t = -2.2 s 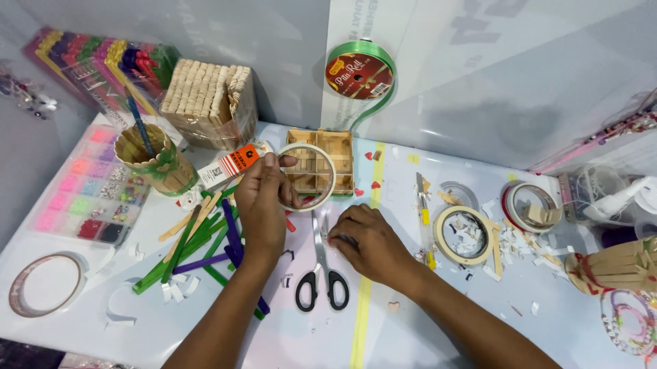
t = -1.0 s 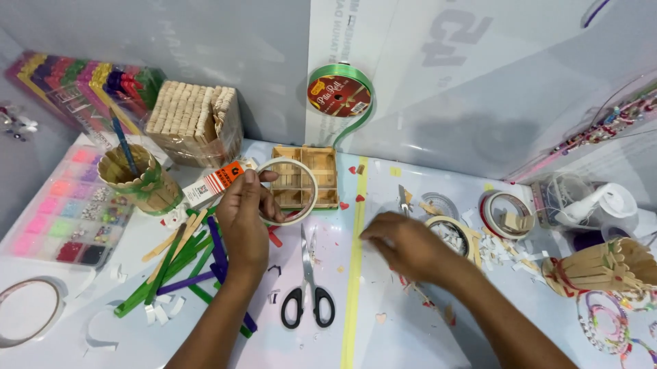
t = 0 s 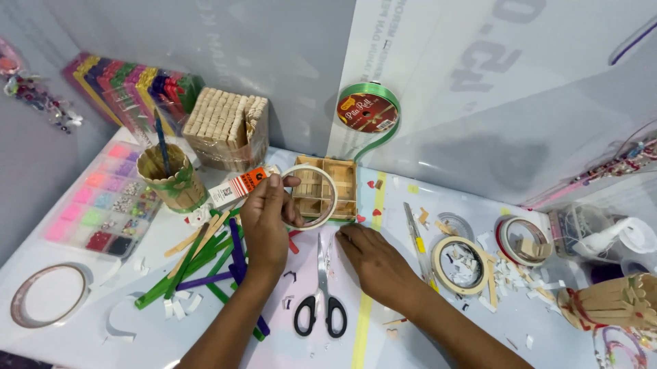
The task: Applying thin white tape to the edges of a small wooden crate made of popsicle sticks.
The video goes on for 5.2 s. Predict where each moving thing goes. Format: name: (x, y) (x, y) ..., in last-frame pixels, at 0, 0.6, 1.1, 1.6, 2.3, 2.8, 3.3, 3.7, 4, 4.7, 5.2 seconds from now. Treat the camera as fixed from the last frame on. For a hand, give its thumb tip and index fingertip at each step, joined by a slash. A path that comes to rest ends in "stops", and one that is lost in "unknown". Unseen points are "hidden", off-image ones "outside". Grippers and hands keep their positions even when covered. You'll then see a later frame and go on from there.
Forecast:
white tape roll: (307, 197) (308, 196) (313, 197) (318, 190) (369, 256) (369, 255) (369, 255) (369, 255) (369, 255) (377, 234) (385, 222)
small red paper heart: (392, 332) (392, 332) hidden hidden (406, 225) (368, 225) (359, 227) (362, 223) (346, 214) (322, 208) (351, 225)
left hand: (275, 177)/(300, 185) (275, 177)/(301, 186) (282, 179)/(307, 187) (295, 187)/(312, 197) (379, 284)/(362, 291) (362, 228)/(361, 219) (357, 227)/(358, 232) (359, 229)/(359, 222) (344, 214)/(341, 209) (320, 205)/(329, 200) (353, 229)/(354, 198)
right hand: (350, 255)/(339, 233) (401, 331)/(391, 309) (392, 341)/(390, 337) (391, 340)/(391, 343) (409, 227)/(408, 218) (373, 224)/(374, 219) (363, 230)/(361, 226) (369, 225)/(368, 218) (369, 236)/(361, 231) (376, 242)/(367, 234) (379, 222)/(370, 206)

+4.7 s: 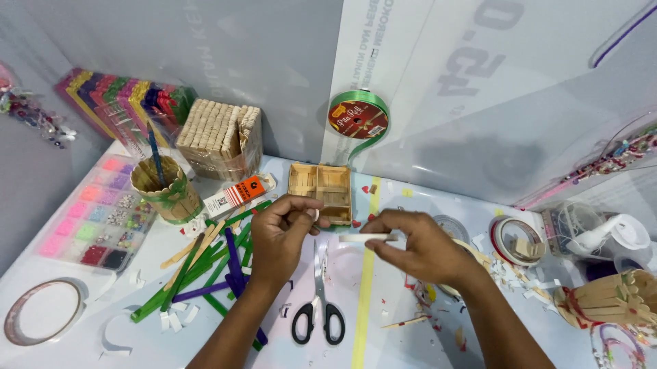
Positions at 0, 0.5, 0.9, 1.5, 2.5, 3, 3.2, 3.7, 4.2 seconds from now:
white tape roll: (370, 238) (376, 226) (371, 252) (360, 281) (370, 225) (367, 218) (380, 208) (370, 232) (372, 221)
small red paper heart: (315, 214) (344, 230) (356, 225) hidden (343, 226) (342, 222) (338, 222) (340, 223) (341, 228)
left hand: (313, 211)/(322, 206) (346, 234)/(346, 203) (349, 235)/(359, 221) (360, 250)/(365, 231) (345, 228)/(344, 223) (342, 224)/(344, 220) (342, 222)/(340, 215) (338, 222)/(343, 212) (335, 226)/(335, 209)
right hand: (370, 246)/(361, 238) (371, 226)/(361, 211) (385, 217)/(361, 217) (378, 270)/(367, 263) (365, 228)/(358, 218) (362, 220)/(357, 214) (375, 212)/(371, 206) (353, 243)/(343, 232) (366, 226)/(359, 219)

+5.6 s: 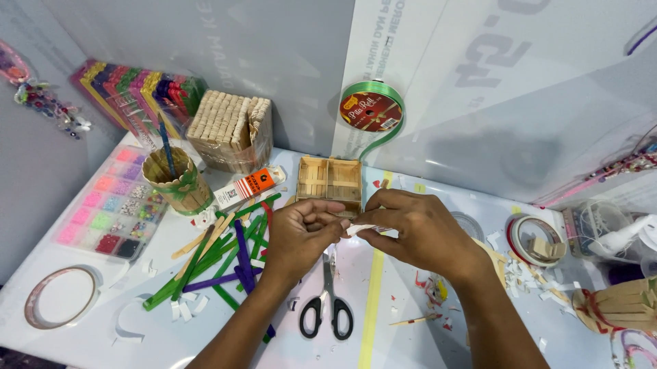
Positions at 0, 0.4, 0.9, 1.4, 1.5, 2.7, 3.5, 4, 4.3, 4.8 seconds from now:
white tape roll: (372, 229) (373, 228) (374, 230) (374, 229) (374, 228) (375, 227) (374, 219) (374, 163) (370, 175) (388, 180)
left hand: (346, 225)/(344, 209) (345, 225)/(345, 209) (345, 226)/(345, 208) (347, 224)/(346, 207) (345, 221)/(345, 208) (356, 230)/(347, 205) (347, 226)/(342, 201) (332, 218)/(341, 227) (336, 213)/(350, 226) (345, 219)/(351, 222)
right hand: (365, 231)/(357, 224) (368, 229)/(361, 222) (366, 231)/(360, 222) (367, 230)/(360, 223) (367, 229)/(360, 222) (364, 227)/(357, 219) (373, 223)/(363, 219) (381, 199)/(377, 195) (371, 198)/(373, 203) (360, 198)/(369, 198)

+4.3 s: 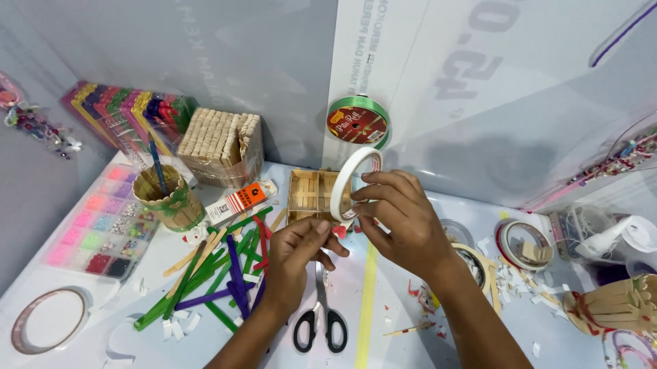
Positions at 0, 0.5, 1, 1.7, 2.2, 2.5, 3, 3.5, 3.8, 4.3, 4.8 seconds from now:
white tape roll: (356, 186) (374, 191) (371, 219) (371, 225) (371, 226) (370, 224) (365, 224) (369, 228) stops
black-handled scissors: (321, 301) (321, 301) (321, 301) (321, 307) (351, 337) (382, 342) (399, 312) (399, 306) (391, 293) (379, 277) (377, 275)
left hand: (325, 224)/(340, 236) (334, 230)/(341, 232) (349, 235)/(353, 234) (349, 239)/(352, 239) (349, 238)/(353, 239) (348, 238)/(353, 238) (347, 237)/(352, 237) (349, 240)/(354, 240) (353, 244)/(356, 242) (356, 248)/(359, 249) (356, 246)/(359, 249)
right hand: (359, 208)/(361, 213) (348, 208)/(357, 209) (347, 240)/(358, 236) (306, 336)/(324, 303) outside/(372, 336) outside/(391, 352) (403, 337)/(388, 317) (407, 331)/(388, 312) (398, 324)/(382, 302) (379, 300)/(368, 277) (375, 298)/(365, 275)

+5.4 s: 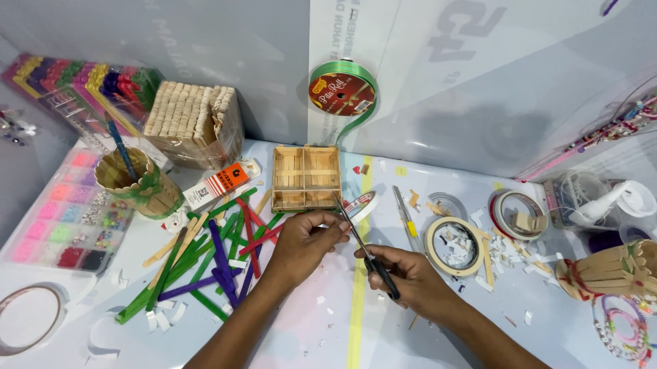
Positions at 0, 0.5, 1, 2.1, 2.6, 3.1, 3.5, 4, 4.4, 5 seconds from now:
white tape roll: (360, 207) (359, 208) (360, 208) (364, 211) (369, 245) stops
black-handled scissors: (368, 255) (367, 255) (367, 253) (412, 239) (413, 235) (374, 259) (372, 260) (371, 259) (370, 257) (376, 255)
small red paper heart: hidden hidden hidden (358, 231) (364, 245) (360, 230) (359, 233) stops
left hand: (346, 225)/(349, 230) (346, 227)/(348, 231) (343, 228)/(345, 236) (354, 236)/(355, 238) (365, 245)/(366, 244) (357, 233)/(360, 231) (356, 234)/(359, 233) (356, 233)/(360, 235) (356, 232)/(359, 234) (350, 231)/(355, 219)
right hand: (368, 277)/(354, 255) (368, 278)/(355, 256) (369, 275)/(355, 255) (451, 253)/(398, 255) (430, 260)/(392, 238) (369, 287)/(356, 255) (367, 290)/(355, 256) (365, 290)/(355, 252) (365, 289)/(355, 252) (378, 285)/(360, 258)

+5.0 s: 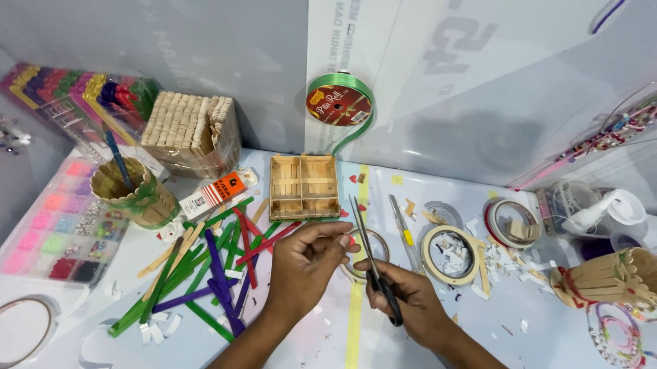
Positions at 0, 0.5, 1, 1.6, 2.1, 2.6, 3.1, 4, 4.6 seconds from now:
black-handled scissors: (373, 264) (370, 273) (369, 273) (368, 273) (369, 272) (367, 273) (376, 244) (369, 275) (369, 275)
small red paper heart: (353, 246) (353, 246) (353, 245) (353, 245) (353, 239) (350, 240) (337, 235) (354, 246) (351, 232)
left hand: (346, 240)/(352, 228) (350, 240)/(335, 204) (351, 241)/(337, 205) (351, 241)/(337, 206) (353, 243)/(340, 207) (353, 244)/(339, 210) (333, 232)/(339, 221) (352, 246)/(339, 224) (349, 238)/(352, 233)
right hand: (374, 295)/(357, 267) (370, 301)/(352, 271) (369, 303)/(352, 271) (366, 302)/(352, 270) (366, 298)/(353, 267) (362, 300)/(352, 270) (367, 283)/(373, 245) (363, 250)/(355, 246) (360, 236)/(355, 240)

